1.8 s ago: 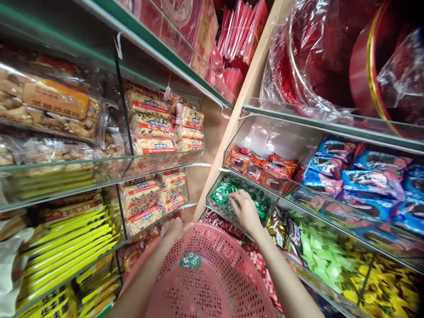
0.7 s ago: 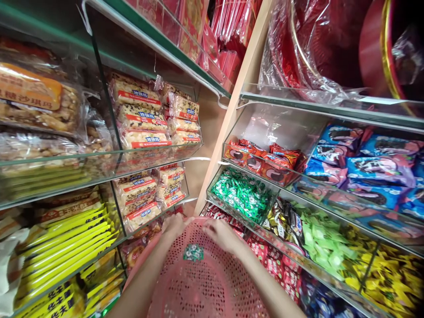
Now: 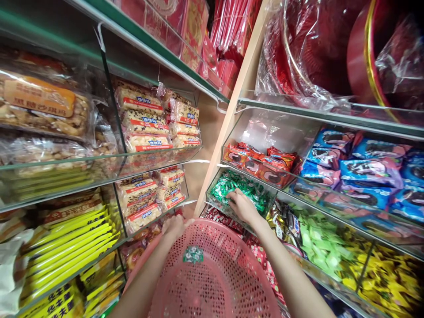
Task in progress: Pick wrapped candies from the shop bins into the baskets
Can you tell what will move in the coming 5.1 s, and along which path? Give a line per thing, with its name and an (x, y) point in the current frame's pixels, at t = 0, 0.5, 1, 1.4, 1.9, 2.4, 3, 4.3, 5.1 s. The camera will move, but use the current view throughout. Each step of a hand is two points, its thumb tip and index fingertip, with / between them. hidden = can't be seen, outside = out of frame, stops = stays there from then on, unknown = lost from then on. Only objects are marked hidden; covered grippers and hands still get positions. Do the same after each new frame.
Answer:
pink perforated plastic basket: (201, 274) (202, 278) (202, 284) (200, 285) (201, 277) (202, 274) (203, 281) (202, 279) (202, 277)
green wrapped candy: hidden (229, 197) (197, 245) (199, 253) hidden hidden hidden hidden hidden
right hand: (231, 202)/(226, 198) (233, 198)/(231, 199) (198, 240)/(200, 243) (203, 251)/(204, 253) (214, 224)/(212, 227) (244, 206)/(248, 204) (225, 211)/(221, 205) (212, 227)/(209, 229) (234, 206)/(237, 209)

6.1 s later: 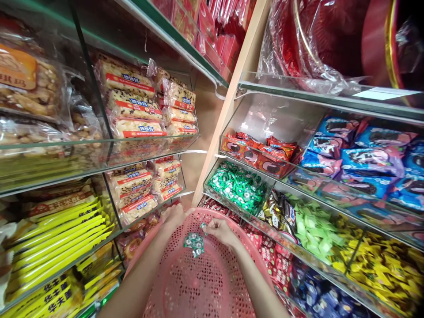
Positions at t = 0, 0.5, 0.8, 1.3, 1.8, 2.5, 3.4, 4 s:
green wrapped candy: (203, 227) (199, 237) (198, 239) (198, 241) (197, 241) (196, 242) hidden hidden
right hand: (202, 228)/(210, 230) (199, 240)/(206, 241) (198, 242)/(205, 242) (201, 242)/(200, 242) (201, 245)/(200, 242) (199, 243)/(201, 243) (236, 191)/(237, 186) (238, 189)/(237, 187)

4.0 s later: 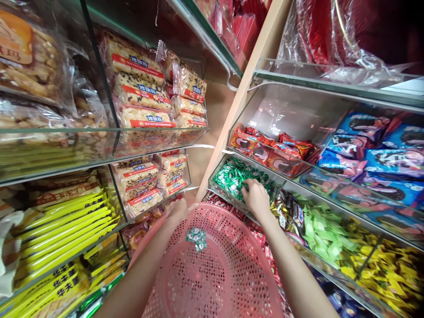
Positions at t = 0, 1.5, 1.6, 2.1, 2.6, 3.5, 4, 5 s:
green wrapped candy: hidden (203, 219) (203, 219) (206, 231) (202, 236) hidden hidden hidden
right hand: (245, 186)/(244, 184) (210, 214)/(212, 211) (211, 214)/(212, 211) (209, 228)/(210, 227) (209, 236)/(207, 233) (248, 199)/(251, 196) (260, 200)/(259, 198) (206, 230)/(203, 233)

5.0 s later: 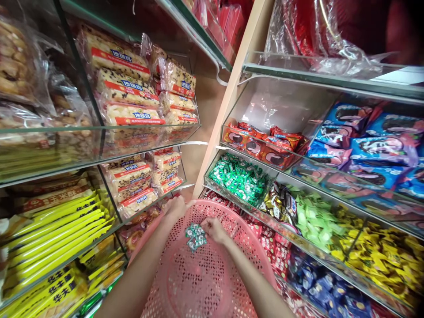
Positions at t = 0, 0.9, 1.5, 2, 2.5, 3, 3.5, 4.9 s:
green wrapped candy: hidden hidden (201, 205) (200, 228) (198, 231) hidden hidden hidden
right hand: (204, 226)/(201, 229) (248, 186)/(248, 181) (204, 209)/(203, 210) (202, 226)/(201, 226) (203, 232)/(199, 231) (205, 222)/(206, 225) (233, 186)/(233, 181) (202, 222)/(203, 226)

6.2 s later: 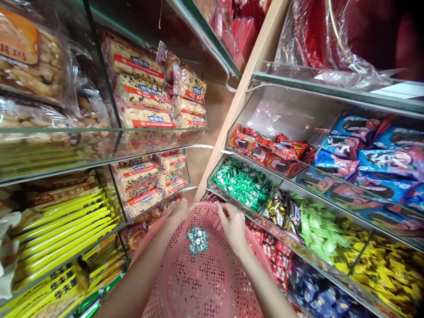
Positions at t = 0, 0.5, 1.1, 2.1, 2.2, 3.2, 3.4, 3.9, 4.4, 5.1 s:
green wrapped candy: hidden hidden hidden hidden hidden hidden hidden (215, 192) (202, 220) hidden
right hand: (220, 205)/(216, 211) (249, 192)/(247, 188) (246, 193)/(246, 197) (200, 220)/(203, 224) (198, 221)/(202, 225) (233, 185)/(237, 186) (233, 186)/(237, 188) (221, 190)/(219, 191) (206, 217)/(209, 223) (203, 219)/(208, 229)

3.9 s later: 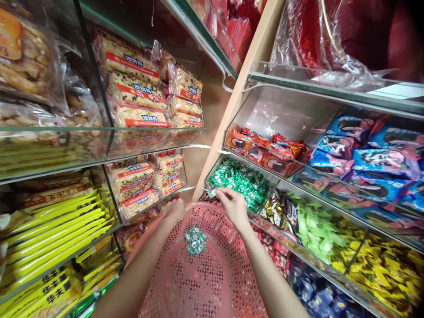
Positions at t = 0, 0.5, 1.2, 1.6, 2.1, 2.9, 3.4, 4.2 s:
green wrapped candy: (212, 193) (199, 221) hidden hidden hidden hidden hidden hidden
green wrapped candy: hidden hidden hidden hidden hidden (207, 203) (198, 231) (196, 234)
right hand: (218, 191)/(216, 192) (203, 218)/(207, 224) (200, 220)/(205, 230) (243, 194)/(242, 192) (247, 191)/(247, 194) (214, 203)/(210, 203) (201, 227)/(202, 230) (201, 232)/(200, 237)

